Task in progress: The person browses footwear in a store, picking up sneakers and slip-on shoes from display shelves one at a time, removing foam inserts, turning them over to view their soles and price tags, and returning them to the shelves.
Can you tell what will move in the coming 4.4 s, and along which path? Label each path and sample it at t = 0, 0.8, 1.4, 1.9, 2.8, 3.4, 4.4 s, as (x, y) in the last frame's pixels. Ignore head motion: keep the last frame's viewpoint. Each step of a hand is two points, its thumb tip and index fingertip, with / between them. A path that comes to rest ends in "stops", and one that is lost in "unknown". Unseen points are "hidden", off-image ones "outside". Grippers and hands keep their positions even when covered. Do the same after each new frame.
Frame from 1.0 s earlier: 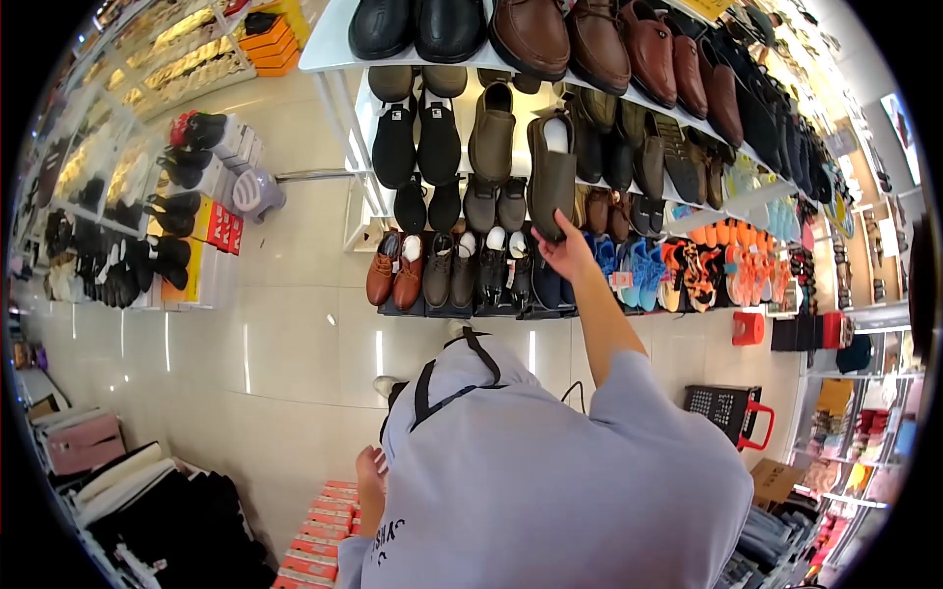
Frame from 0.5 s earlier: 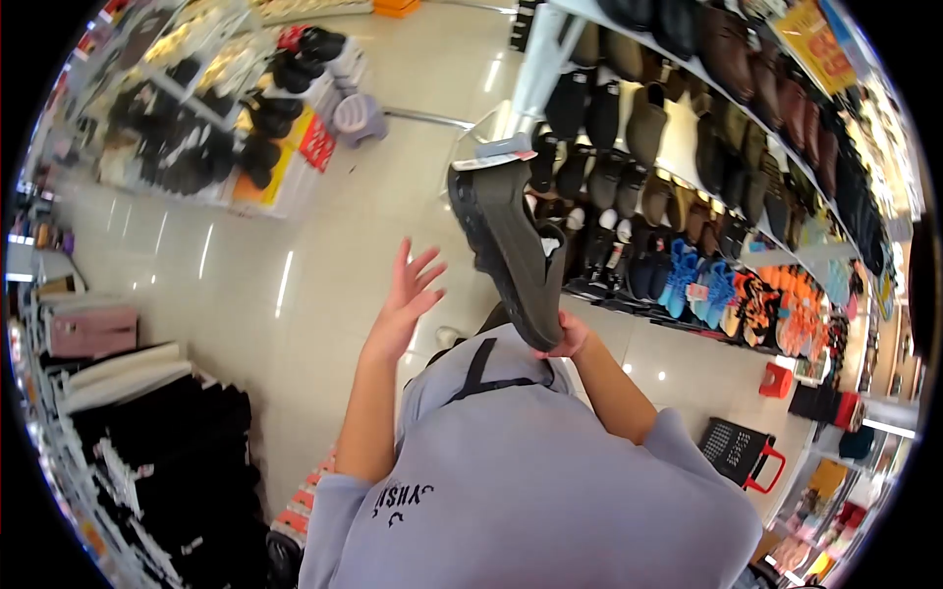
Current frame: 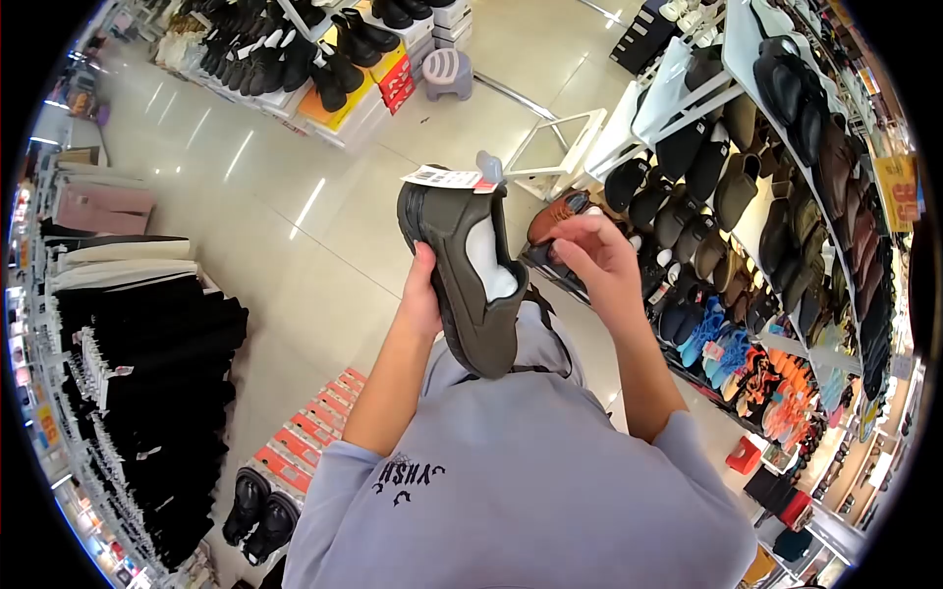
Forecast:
dark olive slip-on shoe: (463, 272) (503, 32) outside (572, 14) (549, 220) (657, 400) (755, 491)
white foam shoe insert: (485, 255) (536, 60) outside (580, 34) (438, 490) (471, 488) (682, 547)
left hand: (411, 238)/(465, 217) (484, 4)/(497, 29) outside outside/(632, 39) (646, 157)/(664, 236) (741, 337)/(729, 403) (788, 478)/(767, 492)
right hand: (550, 258)/(550, 231) (517, 43)/(526, 22) outside (559, 18)/(585, 44) (437, 480)/(446, 508) (479, 489)/(479, 523) (690, 552)/(674, 564)

